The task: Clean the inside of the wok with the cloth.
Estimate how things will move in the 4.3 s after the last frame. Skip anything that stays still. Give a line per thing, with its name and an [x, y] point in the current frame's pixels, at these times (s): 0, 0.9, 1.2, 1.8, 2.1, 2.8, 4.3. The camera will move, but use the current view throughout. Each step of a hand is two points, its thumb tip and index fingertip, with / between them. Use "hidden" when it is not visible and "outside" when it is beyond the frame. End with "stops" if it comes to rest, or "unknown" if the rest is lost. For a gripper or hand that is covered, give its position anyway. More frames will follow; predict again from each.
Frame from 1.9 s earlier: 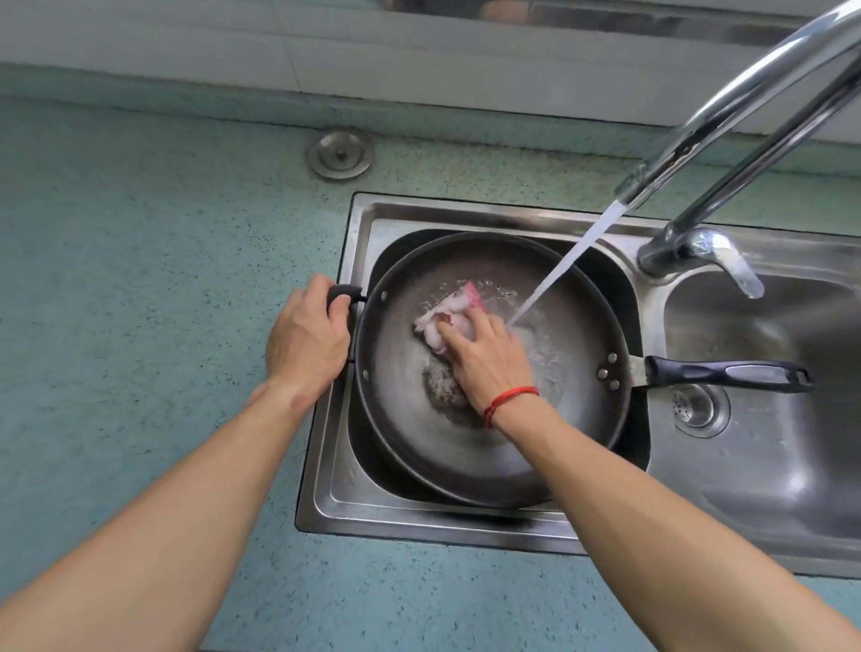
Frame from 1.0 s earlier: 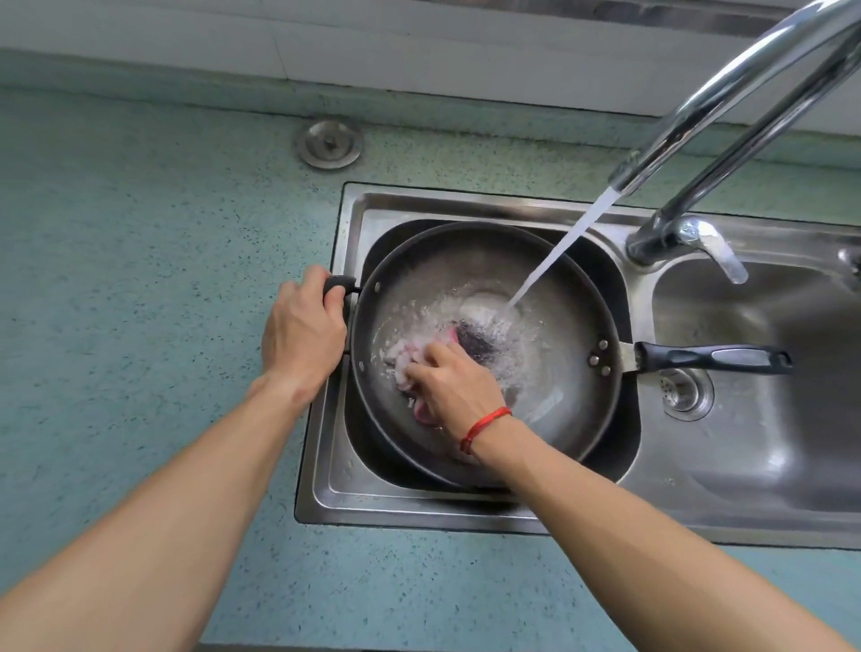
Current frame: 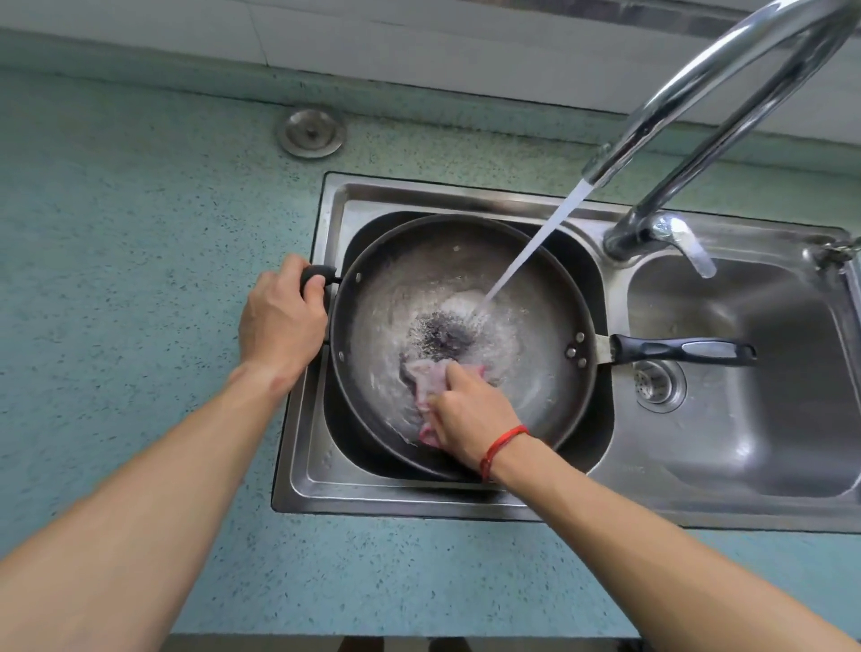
pink and white cloth: [433, 390] [482, 395] [401, 366] [462, 385] [404, 361] [483, 403] [445, 353]
right hand: [423, 432]/[438, 403] [481, 411]/[489, 389] [417, 413]/[410, 382] [464, 399]/[472, 383] [412, 378]/[415, 367] [482, 408]/[496, 402] [462, 389]/[467, 376]

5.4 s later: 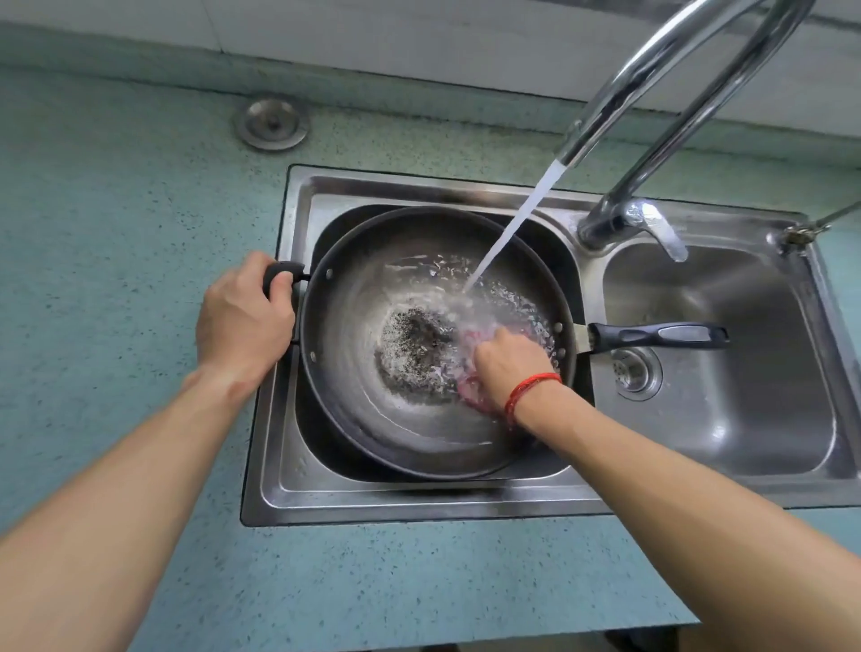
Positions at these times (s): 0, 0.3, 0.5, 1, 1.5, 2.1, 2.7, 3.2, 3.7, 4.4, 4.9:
pink and white cloth: [475, 372] [408, 406] [403, 400] [424, 407] [424, 407] [404, 396] [373, 305] [480, 360] [361, 356] [478, 365] [354, 352]
right hand: [477, 368]/[479, 340] [407, 417]/[424, 406] [413, 403]/[404, 385] [522, 302]/[570, 253] [592, 305]/[656, 246] [402, 425]/[388, 382] [381, 322]/[384, 324] [492, 362]/[479, 350] [371, 366]/[370, 370] [481, 376]/[478, 374] [367, 362]/[365, 364]

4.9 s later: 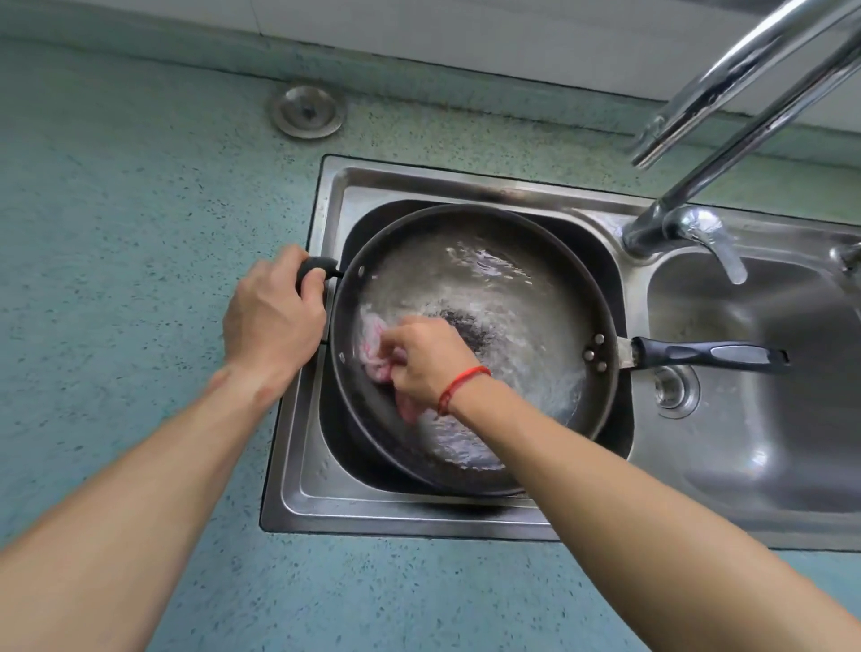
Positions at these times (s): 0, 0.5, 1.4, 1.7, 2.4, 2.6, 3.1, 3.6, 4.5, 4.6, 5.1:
pink and white cloth: [381, 355] [513, 292] [382, 298] [489, 272] [378, 388] [391, 303] [534, 367] [391, 400] [372, 285] [363, 296] [398, 445]
right hand: [394, 366]/[391, 367] [517, 303]/[499, 281] [378, 313]/[376, 316] [499, 290]/[495, 273] [407, 399]/[385, 396] [393, 334]/[382, 293] [538, 359]/[530, 349] [391, 406]/[379, 391] [378, 242]/[383, 250] [361, 261]/[369, 267] [394, 451]/[413, 458]

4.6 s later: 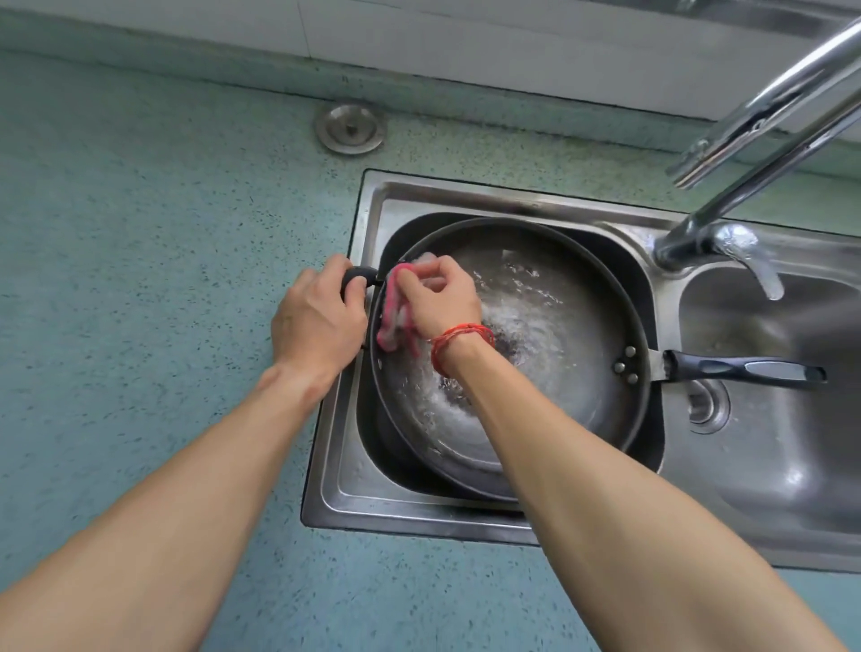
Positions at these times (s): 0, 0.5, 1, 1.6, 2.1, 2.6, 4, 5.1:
pink and white cloth: [401, 304] [434, 449] [587, 386] [531, 252] [422, 274] [420, 394] [448, 261] [573, 446]
right hand: [400, 270]/[408, 276] [430, 454]/[448, 462] [610, 381]/[604, 362] [538, 254]/[549, 236] [417, 271]/[422, 259] [422, 404]/[418, 386] [452, 234]/[471, 238] [564, 440]/[581, 423]

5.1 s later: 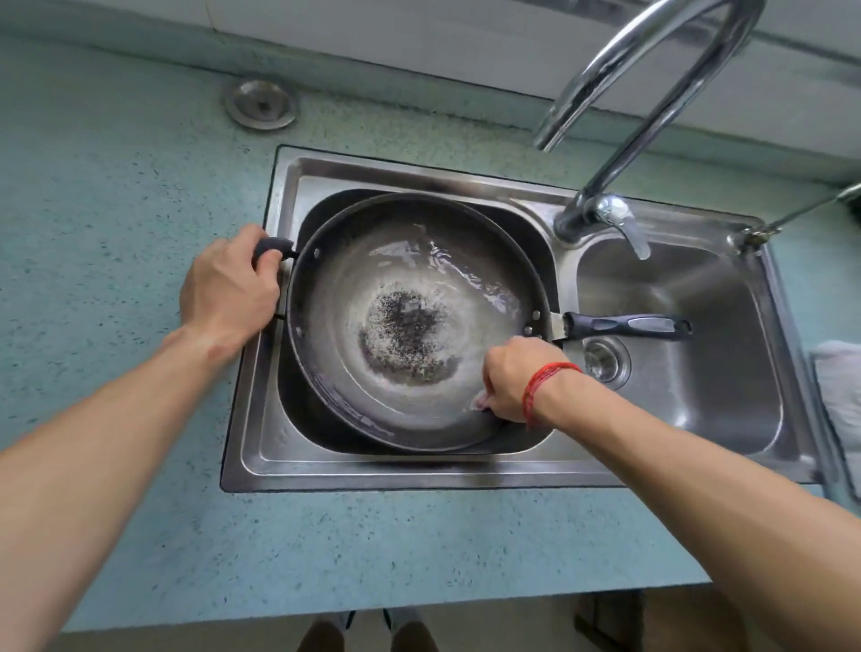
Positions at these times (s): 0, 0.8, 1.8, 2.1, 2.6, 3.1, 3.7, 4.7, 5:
pink and white cloth: [486, 398] [426, 213] [350, 364] [332, 309] [405, 241] [508, 366] [344, 377] [430, 393] [373, 374]
right hand: [477, 393]/[494, 378] [437, 216]/[431, 206] [366, 381]/[356, 380] [350, 326]/[332, 314] [415, 265]/[424, 261] [512, 335]/[503, 328] [345, 364]/[330, 365] [440, 383]/[440, 385] [369, 371]/[366, 373]

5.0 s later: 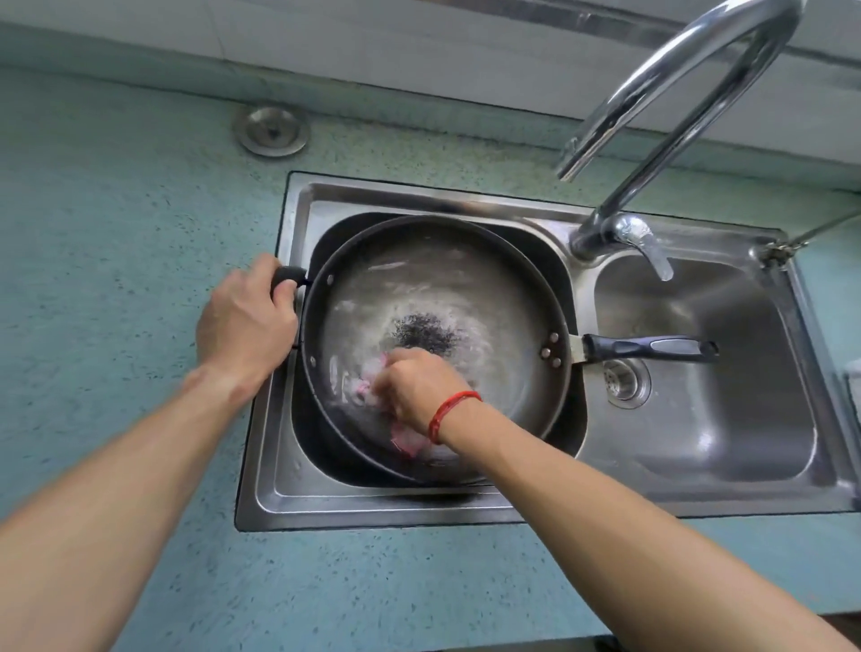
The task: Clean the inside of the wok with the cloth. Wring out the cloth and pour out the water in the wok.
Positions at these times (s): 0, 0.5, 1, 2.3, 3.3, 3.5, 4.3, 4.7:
pink and white cloth: [387, 402] [432, 313] [415, 403] hidden [529, 319] [535, 320] [505, 315] [493, 317]
left hand: [285, 276]/[277, 281] [286, 277]/[281, 280] [287, 277]/[280, 282] [291, 279]/[266, 263] [547, 402]/[527, 220] [547, 376]/[542, 275] [481, 347]/[511, 289] [456, 341]/[468, 319]
right hand: [383, 399]/[380, 400] [426, 335]/[432, 311] [423, 388]/[425, 392] [465, 366]/[452, 358] [525, 288]/[502, 283] [531, 303]/[499, 298] [491, 382]/[504, 361] [470, 390]/[494, 365]

